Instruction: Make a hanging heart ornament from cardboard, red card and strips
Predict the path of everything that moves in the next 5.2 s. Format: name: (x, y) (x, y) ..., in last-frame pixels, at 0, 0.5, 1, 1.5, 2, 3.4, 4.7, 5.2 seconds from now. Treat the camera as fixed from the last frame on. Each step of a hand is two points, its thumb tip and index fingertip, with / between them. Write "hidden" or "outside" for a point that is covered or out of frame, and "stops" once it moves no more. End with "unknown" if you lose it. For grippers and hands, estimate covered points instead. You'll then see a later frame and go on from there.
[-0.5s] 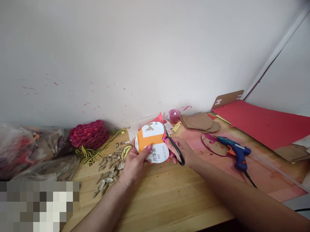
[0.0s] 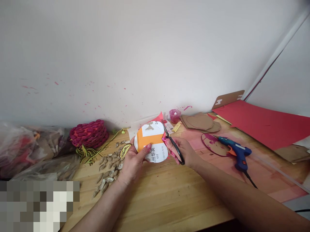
white and orange cardboard heart with red card backing: (151, 142) (147, 138) (145, 138) (148, 139) (146, 139) (141, 137) stops
left hand: (152, 144)/(145, 134) (148, 141)/(143, 138) (145, 139)/(139, 133) (148, 141)/(141, 136) (146, 140)/(140, 131) (139, 137)/(133, 128) stops
right hand: (164, 139)/(171, 150) (164, 142)/(173, 149) (164, 143)/(173, 150) (164, 142)/(173, 150) (164, 142)/(172, 150) (162, 146)/(175, 151) stops

